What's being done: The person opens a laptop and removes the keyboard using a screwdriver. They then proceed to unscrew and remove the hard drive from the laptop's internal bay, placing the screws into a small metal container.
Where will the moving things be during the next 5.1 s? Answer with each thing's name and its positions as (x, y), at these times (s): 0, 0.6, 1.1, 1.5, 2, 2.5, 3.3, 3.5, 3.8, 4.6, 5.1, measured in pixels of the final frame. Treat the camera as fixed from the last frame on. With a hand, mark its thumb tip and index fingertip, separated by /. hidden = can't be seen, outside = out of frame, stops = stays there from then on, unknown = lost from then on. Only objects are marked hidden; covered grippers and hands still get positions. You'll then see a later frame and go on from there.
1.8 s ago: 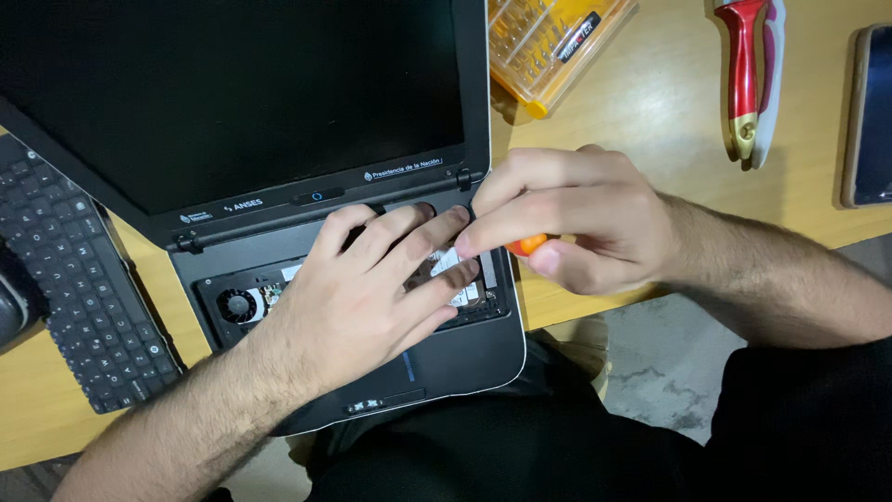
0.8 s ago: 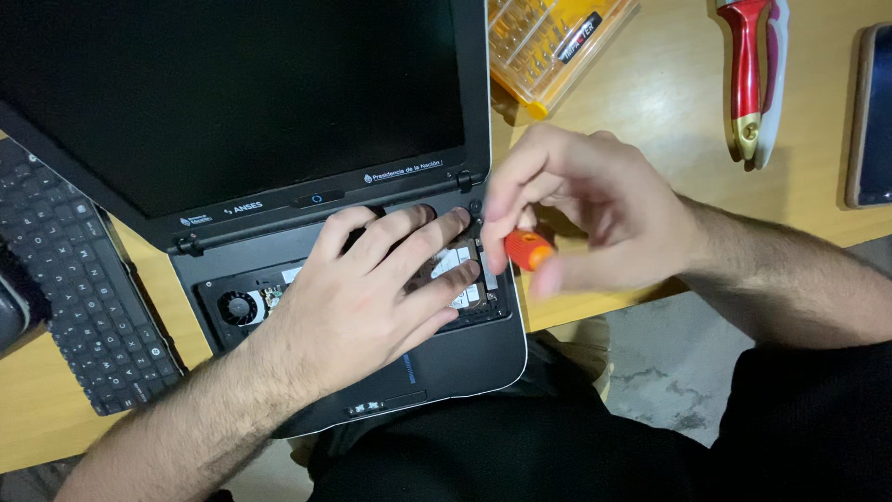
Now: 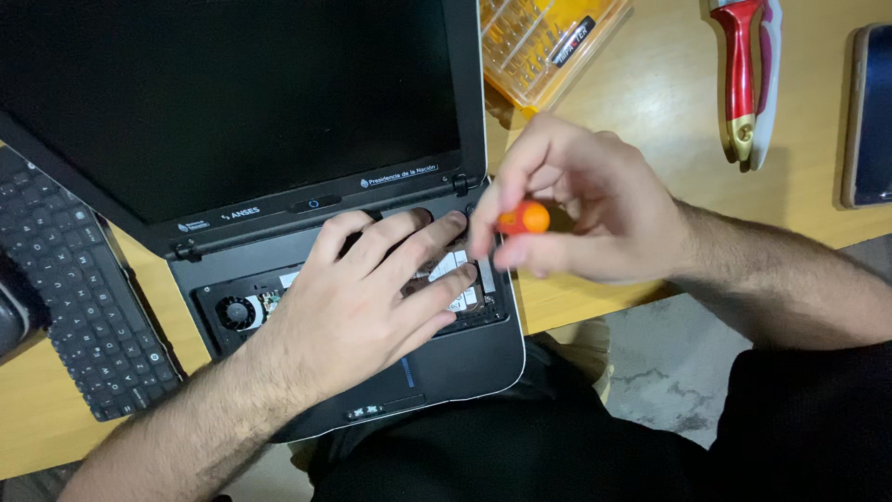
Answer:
red and orange screwdriver: (523, 219) (508, 223) (595, 153) (464, 174) (480, 180) (536, 208) (473, 226) (506, 176) (500, 207) (489, 234) (470, 223)
small round metal container: hidden hidden hidden (384, 78) (435, 98) (511, 146) stops
left hand: (451, 305)/(462, 269) (462, 351)/(461, 272) (426, 359)/(438, 265) (404, 357)/(404, 247) (393, 353)/(397, 242) (406, 337)/(416, 218) (437, 357)/(443, 238) (439, 364)/(442, 251) (443, 329)/(432, 259) (440, 317)/(428, 259) (443, 313)/(429, 258)
right hand: (508, 265)/(499, 209) (525, 235)/(450, 202) (624, 128)/(554, 138) (466, 176)/(433, 148) (484, 167)/(476, 163) (565, 189)/(558, 202) (444, 278)/(411, 191) (479, 205)/(466, 152) (469, 246)/(470, 194) (451, 269)/(448, 212) (465, 252)/(444, 214)

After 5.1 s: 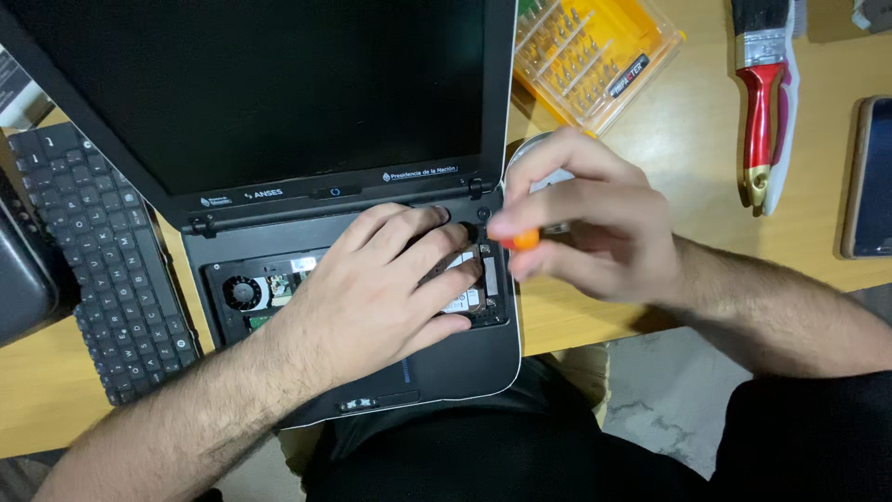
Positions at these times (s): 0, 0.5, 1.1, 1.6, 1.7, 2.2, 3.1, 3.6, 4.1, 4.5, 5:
red and orange screwdriver: (521, 238) (535, 234) (522, 258) (531, 242) (532, 248) (521, 238) (517, 249) (500, 227) (516, 228) (520, 200) (525, 204)
left hand: (470, 323)/(466, 268) (468, 322)/(466, 266) (468, 323)/(459, 273) (469, 323)/(465, 268) (470, 322)/(467, 267) (468, 323)/(467, 267) (525, 238)/(478, 222) (503, 234)/(513, 142) (519, 236)/(495, 143) (479, 231)/(490, 145) (454, 238)/(454, 218)
right hand: (513, 265)/(498, 228) (544, 236)/(501, 228) (521, 270)/(499, 261) (528, 257)/(516, 218) (521, 281)/(512, 235) (514, 260)/(479, 229) (496, 278)/(490, 245) (513, 229)/(488, 208) (499, 239)/(476, 212) (497, 219)/(482, 190) (508, 222)/(486, 190)

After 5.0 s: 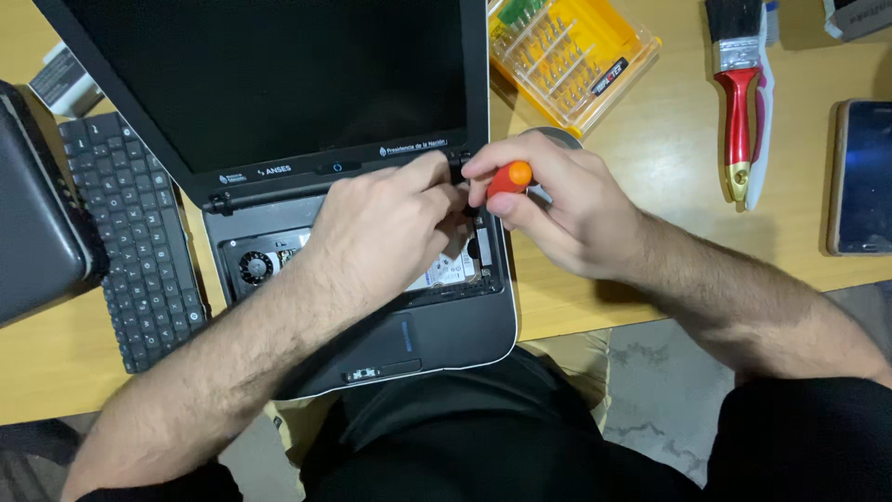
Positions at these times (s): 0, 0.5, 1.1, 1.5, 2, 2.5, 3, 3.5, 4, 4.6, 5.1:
red and orange screwdriver: (507, 181) (512, 206) (516, 227) (524, 238) (527, 228) (527, 232) (530, 226) (518, 236) (528, 226) (495, 226) (506, 212)
right hand: (491, 196)/(473, 169) (496, 223)/(478, 196) (479, 250)/(490, 235) (480, 261)/(518, 242) (487, 252)/(512, 234) (489, 255)/(519, 237) (489, 252)/(503, 225) (484, 257)/(508, 224) (488, 247)/(505, 225) (492, 258)/(480, 230) (517, 210)/(494, 199)

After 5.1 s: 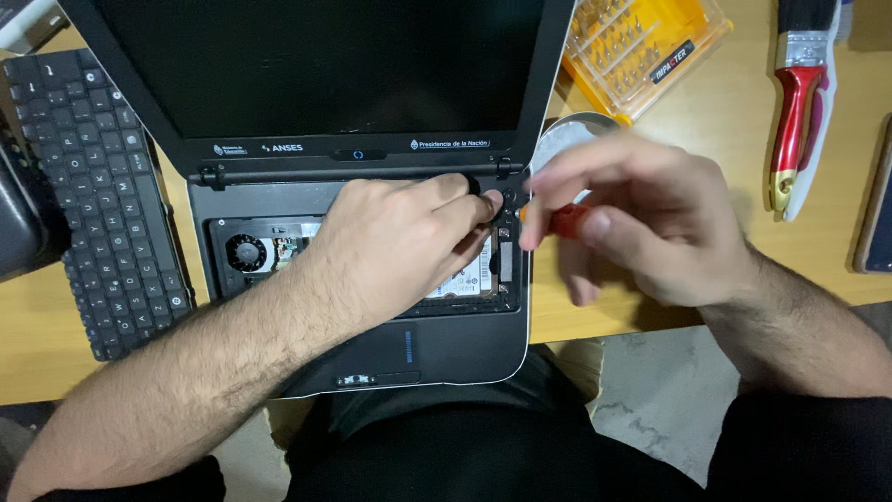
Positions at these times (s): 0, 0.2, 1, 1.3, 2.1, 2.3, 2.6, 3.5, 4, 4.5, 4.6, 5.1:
red and orange screwdriver: (566, 220) (556, 225) (559, 217) (558, 228) (561, 211) (546, 225) (543, 223) (565, 227) (560, 219) (544, 224) (549, 222) (560, 227)
left hand: (486, 230)/(485, 197) (486, 228)/(485, 198) (485, 231)/(481, 203) (487, 233)/(486, 201) (536, 233)/(590, 100) (547, 226)/(585, 117) (554, 228)/(575, 115) (551, 230)/(574, 114) (528, 227)/(579, 120) (522, 227)/(578, 112) (524, 227)/(575, 115) (531, 234)/(564, 122)
right hand: (579, 220)/(551, 204) (551, 258)/(548, 237) (571, 219)/(518, 207) (561, 222)/(520, 231) (578, 208)/(554, 199) (546, 234)/(531, 199) (543, 234)/(523, 204) (555, 240)/(528, 211) (572, 240)/(545, 193) (554, 229)/(522, 205) (575, 226)/(537, 196) (542, 243)/(530, 214)

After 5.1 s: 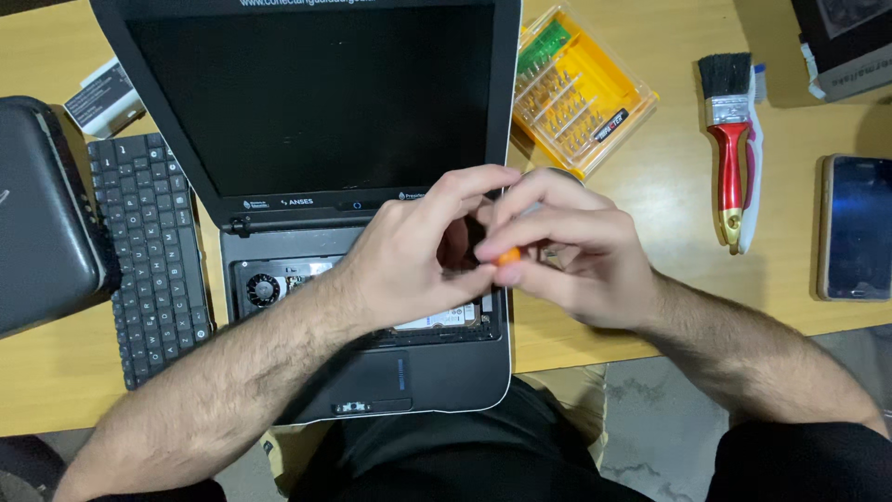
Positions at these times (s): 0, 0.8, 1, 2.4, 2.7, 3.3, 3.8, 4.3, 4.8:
red and orange screwdriver: (506, 255) (515, 243) (528, 233) (519, 238) (532, 244) (518, 302) (521, 308) (525, 317) (515, 338)
left hand: (495, 267)/(507, 176) (463, 257)/(462, 239) (456, 254)/(462, 236) (462, 256)/(462, 233) (455, 259)/(459, 237) (491, 413)/(468, 343) stops
right hand: (494, 269)/(482, 246) (484, 259)/(483, 248) (488, 249)/(494, 242) (477, 250)/(489, 241) (491, 268)/(508, 237) (491, 325)/(492, 320) (492, 327)/(501, 322) (495, 334)/(502, 329) (511, 374)/(478, 334)

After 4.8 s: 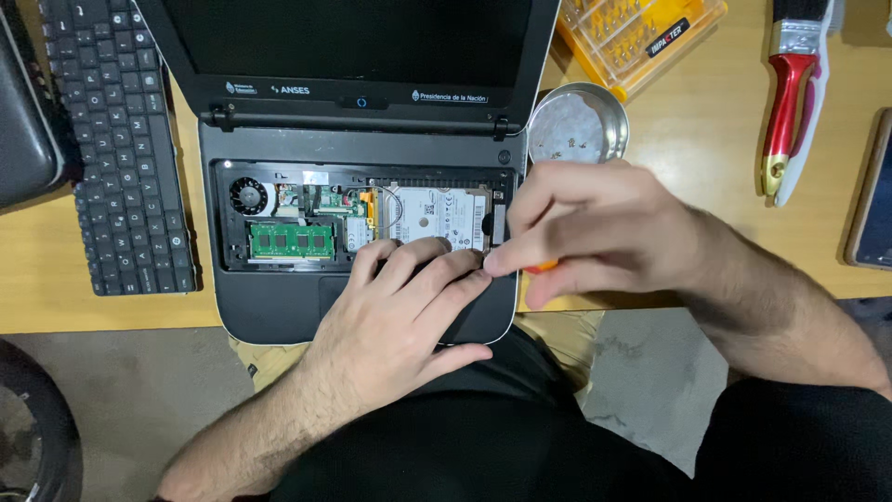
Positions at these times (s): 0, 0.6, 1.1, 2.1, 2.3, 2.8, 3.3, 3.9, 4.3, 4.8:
red and orange screwdriver: (539, 265) (537, 244) (530, 240) (527, 252) (526, 245) (521, 236) (682, 75) (639, 51) (644, 43) (565, 154)
right hand: (530, 304)/(497, 258) (542, 256)/(522, 249) (544, 240)/(513, 258) (527, 258)/(491, 262) (527, 268)/(503, 245) (535, 231)/(482, 229) (733, 58)/(657, 44) (585, 108)/(606, 85) (603, 85)/(604, 60) (520, 192)/(535, 153)

